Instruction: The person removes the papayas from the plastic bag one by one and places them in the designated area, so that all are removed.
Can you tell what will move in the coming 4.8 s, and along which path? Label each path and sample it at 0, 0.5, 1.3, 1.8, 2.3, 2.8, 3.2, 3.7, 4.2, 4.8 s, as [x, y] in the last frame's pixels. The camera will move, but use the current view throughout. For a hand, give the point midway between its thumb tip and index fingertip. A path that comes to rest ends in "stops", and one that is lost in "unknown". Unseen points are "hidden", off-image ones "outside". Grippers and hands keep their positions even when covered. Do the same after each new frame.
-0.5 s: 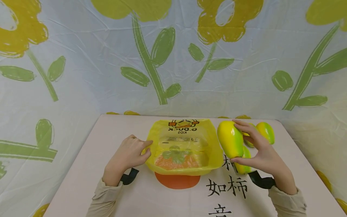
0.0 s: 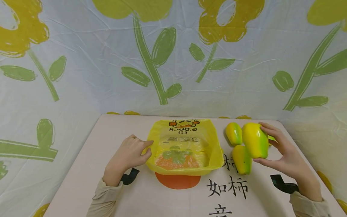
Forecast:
yellow-green papaya: [255, 140] [265, 147] [261, 158] stops
right hand: [262, 147] [271, 153] [263, 161] [261, 162] stops

